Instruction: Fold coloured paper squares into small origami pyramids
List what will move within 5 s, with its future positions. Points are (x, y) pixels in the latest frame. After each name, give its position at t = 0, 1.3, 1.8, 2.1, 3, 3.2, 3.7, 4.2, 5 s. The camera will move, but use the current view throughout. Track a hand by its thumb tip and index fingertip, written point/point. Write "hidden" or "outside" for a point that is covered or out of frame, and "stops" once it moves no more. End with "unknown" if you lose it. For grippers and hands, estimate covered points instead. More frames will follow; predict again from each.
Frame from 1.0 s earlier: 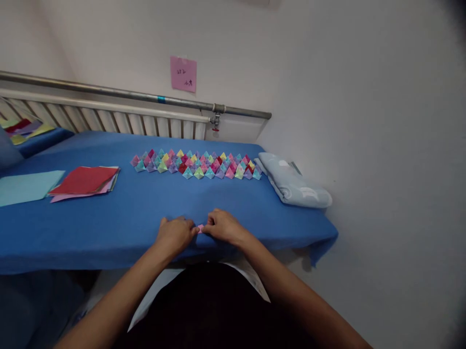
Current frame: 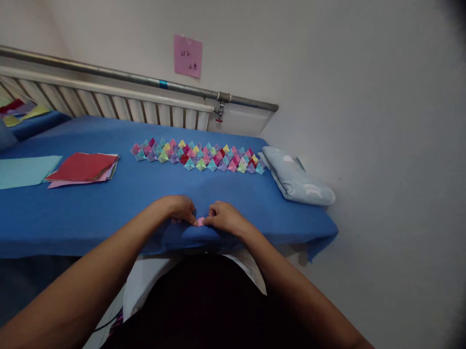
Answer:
pink folded origami piece: (200, 222) (199, 223) (202, 221) (202, 225) (203, 193) (205, 177) (202, 177) stops
left hand: (199, 226)/(189, 224) (199, 226)/(188, 228) (198, 226)/(186, 227) (198, 226)/(186, 225) (198, 188)/(196, 191) (202, 174)/(202, 178) stops
right hand: (203, 222)/(211, 222) (200, 223)/(210, 221) (208, 224)/(213, 220) (208, 225)/(209, 220) (208, 196)/(204, 193) (208, 179)/(204, 177) (209, 178)/(204, 176) (204, 175)/(201, 177) (205, 175)/(203, 177)

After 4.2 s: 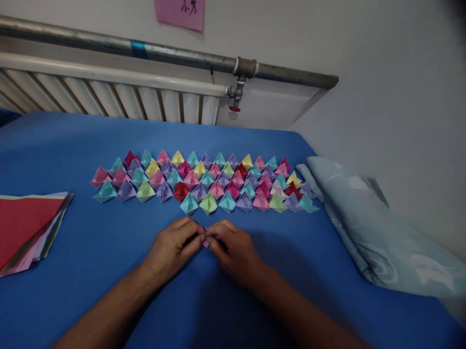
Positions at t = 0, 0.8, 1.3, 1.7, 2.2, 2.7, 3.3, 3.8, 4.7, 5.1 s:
pink folded origami piece: (206, 239) (205, 238) (199, 234) (197, 234) (195, 237) (198, 243) (196, 244) stops
left hand: (202, 235)/(204, 240) (202, 235)/(202, 239) (190, 230)/(192, 234) (183, 225)/(181, 230) (191, 235)/(187, 228) (192, 241)/(194, 239) (194, 237)/(196, 241) (194, 237)/(195, 243) (191, 237)/(186, 247) (186, 233)/(195, 221)
right hand: (210, 236)/(205, 240) (212, 236)/(209, 242) (215, 237)/(214, 241) (215, 238)/(214, 245) (211, 248)/(206, 257) (205, 241)/(201, 236) (202, 236)/(202, 244) (200, 235)/(200, 243) (203, 234)/(198, 234) (200, 264)/(198, 262)

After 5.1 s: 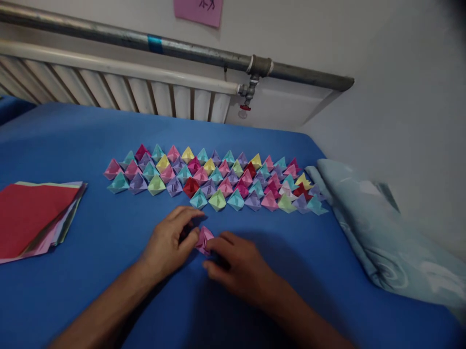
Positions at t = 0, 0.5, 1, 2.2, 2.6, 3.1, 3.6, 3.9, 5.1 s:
pink folded origami piece: (205, 240) (202, 254) (206, 254) (207, 250) (207, 250) (207, 248) (205, 247) (206, 242) (197, 246)
left hand: (197, 227)/(206, 217) (200, 232)/(210, 229) (204, 250)/(208, 244) (202, 238)/(203, 248) (203, 239)/(201, 247) (202, 238)/(203, 243) (190, 226)/(194, 222) (204, 235)/(215, 229) (168, 211)/(171, 211)
right hand: (210, 258)/(208, 256) (216, 244)/(209, 254) (214, 255)/(210, 228) (213, 238)/(211, 243) (214, 239)/(214, 245) (214, 239)/(211, 244) (233, 234)/(231, 240) (207, 271)/(199, 266) (223, 235)/(212, 237)

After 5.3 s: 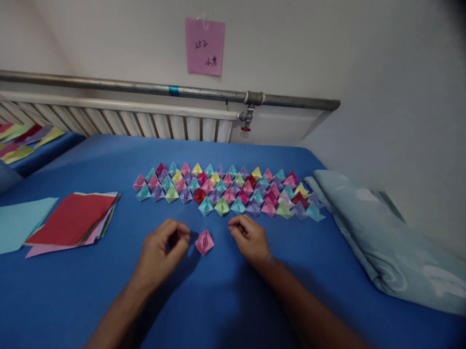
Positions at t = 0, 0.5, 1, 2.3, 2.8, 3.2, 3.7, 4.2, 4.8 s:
pink folded origami piece: (205, 242) (206, 240) (192, 208) (192, 203) stops
left hand: (189, 233)/(191, 236) (206, 251)/(206, 254) (192, 212)/(190, 215) (192, 207)/(190, 207) (192, 231)/(195, 231) (187, 227)/(191, 230) (184, 236)/(187, 235) (175, 259)/(179, 255) (169, 267)/(175, 263)
right hand: (233, 226)/(229, 227) (235, 227)/(231, 230) (233, 228)/(229, 230) (231, 230)/(227, 232) (231, 228)/(227, 231) (231, 227)/(227, 230) (227, 248)/(221, 252) (228, 287)/(219, 291) (229, 294)/(220, 296)

